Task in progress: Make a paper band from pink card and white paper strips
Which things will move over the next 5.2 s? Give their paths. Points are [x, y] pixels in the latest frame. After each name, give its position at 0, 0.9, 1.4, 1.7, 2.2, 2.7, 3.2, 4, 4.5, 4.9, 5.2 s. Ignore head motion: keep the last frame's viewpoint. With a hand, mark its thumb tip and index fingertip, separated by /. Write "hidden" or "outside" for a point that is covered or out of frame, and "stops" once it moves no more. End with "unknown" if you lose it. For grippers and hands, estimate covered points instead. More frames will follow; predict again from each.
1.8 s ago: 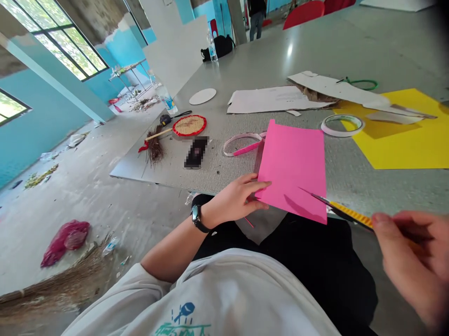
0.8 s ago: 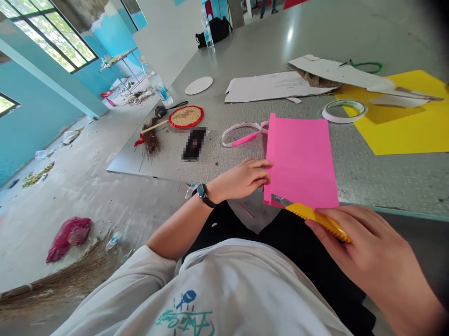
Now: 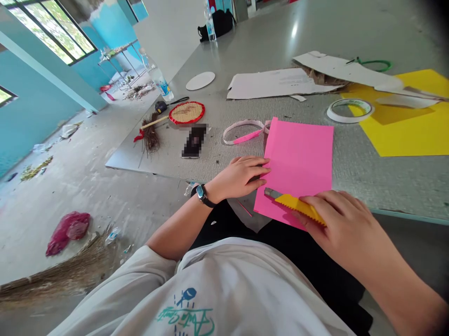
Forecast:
pink card sheet: [298, 169] [300, 179] [296, 187] [296, 193] [296, 198] [296, 199] [296, 202] [294, 201] [296, 201] [298, 204] [300, 203]
yellow utility knife: [296, 205] [301, 197] [303, 191] [306, 189] [317, 186] [311, 179] [317, 196] [296, 190] [300, 181] [306, 191] [308, 185]
left hand: [265, 180]/[273, 174] [266, 178]/[274, 172] [267, 178]/[274, 167] [267, 181]/[274, 165] [253, 205]/[274, 179] [262, 180]/[268, 184] [257, 173]/[261, 174] [261, 174]/[268, 176] [259, 176]/[267, 177] [263, 172]/[271, 167] [264, 157]/[267, 160]
right hand: [297, 212]/[303, 204] [300, 205]/[307, 197] [304, 197]/[309, 189] [308, 195]/[314, 187] [317, 194]/[325, 187] [308, 187]/[320, 179] [320, 201]/[326, 193] [295, 198]/[306, 199] [297, 189]/[309, 192] [303, 194]/[312, 192] [308, 190]/[316, 188]

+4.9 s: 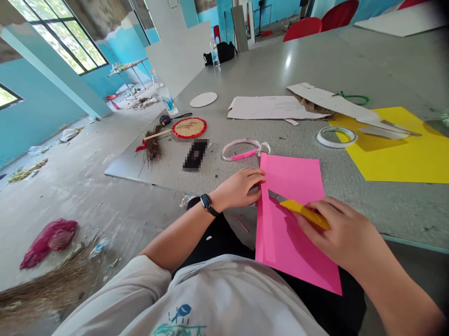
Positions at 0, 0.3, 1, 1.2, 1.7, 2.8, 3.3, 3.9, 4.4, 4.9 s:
pink card sheet: [293, 222] [294, 222] [294, 222] [293, 223] [296, 231] [299, 233] [301, 234] [302, 236] stops
yellow utility knife: [300, 210] [302, 204] [290, 187] [291, 186] [297, 191] [298, 183] [298, 183] [299, 179] [300, 179] [296, 179]
left hand: [260, 189]/[268, 184] [261, 175]/[263, 178] [258, 183]/[266, 178] [260, 183]/[268, 175] [262, 194]/[268, 178] [264, 197]/[272, 172] [264, 199]/[273, 170] [263, 202]/[277, 166] [265, 204]/[274, 168] [265, 203]/[274, 169]
right hand: [297, 213]/[306, 211] [301, 209]/[309, 208] [288, 190]/[301, 194] [288, 189]/[301, 193] [294, 196]/[308, 198] [295, 188]/[310, 190] [297, 187]/[309, 187] [297, 183]/[305, 181] [299, 182]/[309, 181] [294, 181]/[306, 181]

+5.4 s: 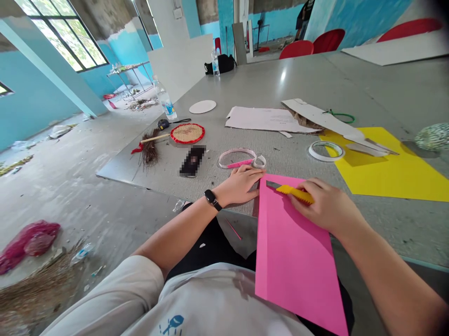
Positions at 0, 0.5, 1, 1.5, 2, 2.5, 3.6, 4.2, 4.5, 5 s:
pink card sheet: [297, 248] [303, 251] [301, 250] [298, 250] [282, 240] [282, 244] [286, 178] [277, 172] stops
yellow utility knife: [290, 191] [287, 190] [288, 189] [287, 187] [298, 185] [296, 186] [300, 147] [292, 134] stops
narrow pink card strip: hidden hidden hidden hidden hidden hidden [230, 228] [240, 196] [228, 169] [320, 126]
white paper band with pink wrapping: [240, 159] [240, 159] [240, 159] [240, 159] [240, 159] [240, 159] [240, 159] [240, 159] [240, 159] [249, 159]
left hand: [260, 191]/[268, 176] [260, 182]/[263, 178] [261, 182]/[264, 177] [260, 182]/[265, 180] [263, 182]/[267, 179] [261, 183]/[270, 179] [238, 204]/[237, 192] [222, 217]/[230, 215] [234, 172]/[231, 181] [257, 162]/[251, 159]
right hand: [290, 195]/[299, 194] [284, 193]/[295, 195] [286, 193]/[299, 196] [284, 189]/[295, 190] [294, 189]/[305, 190] [292, 189]/[304, 189] [295, 151]/[307, 150] [259, 158]/[268, 163] [272, 137]/[261, 153] [324, 103]/[330, 109]

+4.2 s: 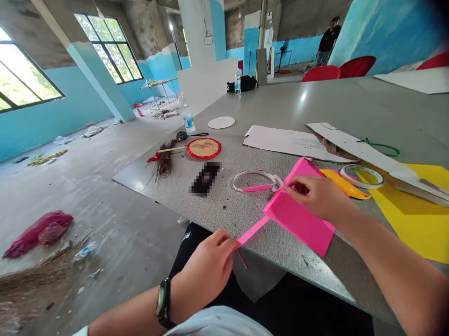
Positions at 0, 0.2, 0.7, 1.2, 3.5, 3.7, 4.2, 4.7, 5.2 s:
narrow pink card strip: [255, 228] [245, 197] [364, 162] [320, 179] [312, 181] [311, 180] [310, 179] [307, 178] [312, 184]
white paper band with pink wrapping: [255, 182] [255, 182] [268, 185] [290, 162] [294, 180] [295, 180] [294, 181] [287, 166] [284, 171]
left hand: [232, 252]/[242, 250] [253, 203]/[248, 212] [278, 190]/[270, 185] [299, 166]/[288, 167] [309, 173]/[309, 183] [308, 173]/[305, 184] [302, 172]/[304, 182] [298, 179]/[301, 171] [292, 178]/[298, 172]
right hand: [281, 187]/[290, 193] [301, 168]/[284, 182] [372, 136]/[379, 144] [318, 180]/[324, 194] [306, 178]/[326, 195] unknown

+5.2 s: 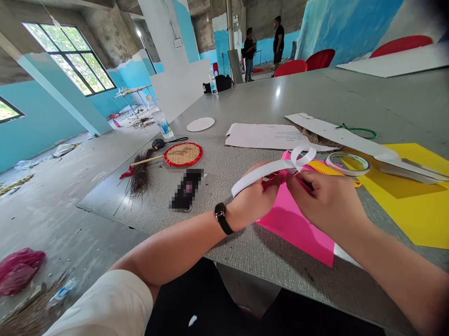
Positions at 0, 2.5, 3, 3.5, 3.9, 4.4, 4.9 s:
narrow pink card strip: [303, 183] [296, 173] [296, 174] [296, 175] [306, 177] [320, 180] [317, 176]
white paper band with pink wrapping: [270, 171] [284, 170] [282, 175] [283, 176] [286, 177] [292, 178] [292, 174]
left hand: [280, 178]/[285, 170] [299, 182]/[292, 175] [296, 177]/[290, 177] [297, 170]/[285, 179] [292, 169]/[278, 179] [298, 180]/[285, 190] [300, 176]/[285, 185]
right hand: [286, 176]/[312, 198] [294, 174]/[297, 180] unknown

